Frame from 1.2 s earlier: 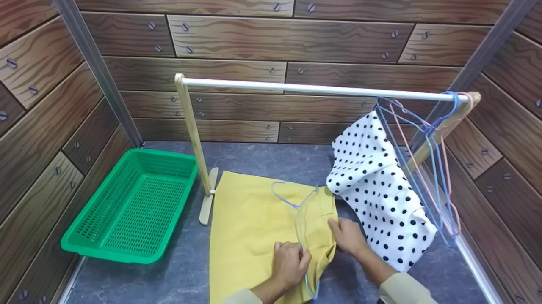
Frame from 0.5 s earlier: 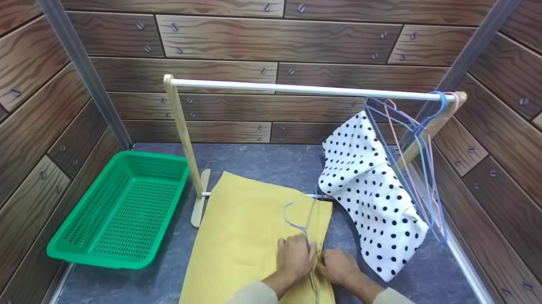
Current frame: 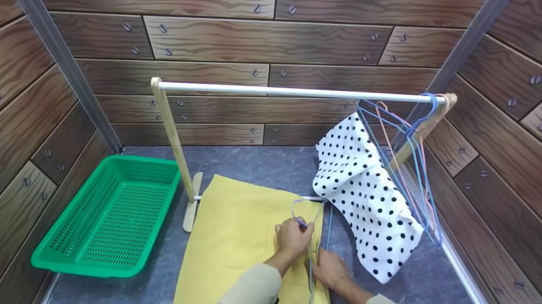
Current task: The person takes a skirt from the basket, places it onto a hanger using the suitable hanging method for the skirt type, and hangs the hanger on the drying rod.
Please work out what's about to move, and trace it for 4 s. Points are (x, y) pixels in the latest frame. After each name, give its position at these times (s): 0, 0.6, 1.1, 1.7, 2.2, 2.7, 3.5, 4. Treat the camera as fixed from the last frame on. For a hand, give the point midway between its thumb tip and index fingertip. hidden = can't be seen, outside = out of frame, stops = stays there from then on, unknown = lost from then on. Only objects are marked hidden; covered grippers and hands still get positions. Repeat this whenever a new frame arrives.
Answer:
light blue wire hanger: (311, 239) (309, 239) (299, 237) (295, 237) (287, 237) (277, 235) (271, 233) (270, 233)
left hand: (316, 228) (316, 232) (305, 231) (302, 228) (295, 228) (286, 227) (279, 226) (279, 226)
right hand: (319, 261) (324, 244) (324, 245) (318, 258) (324, 255) (325, 259) (327, 255) (329, 251)

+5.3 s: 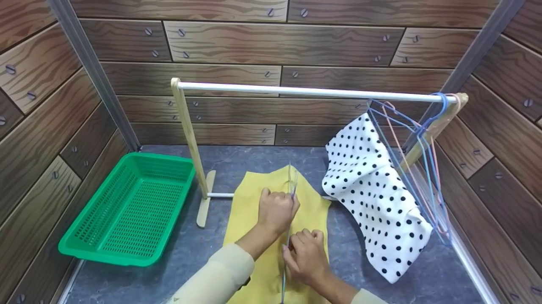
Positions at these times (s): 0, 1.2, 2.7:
yellow skirt: (273, 247) (306, 205) hidden
light blue wire hanger: (288, 226) (326, 185) hidden
left hand: (298, 203) (271, 182) unknown
right hand: (297, 247) (334, 203) unknown

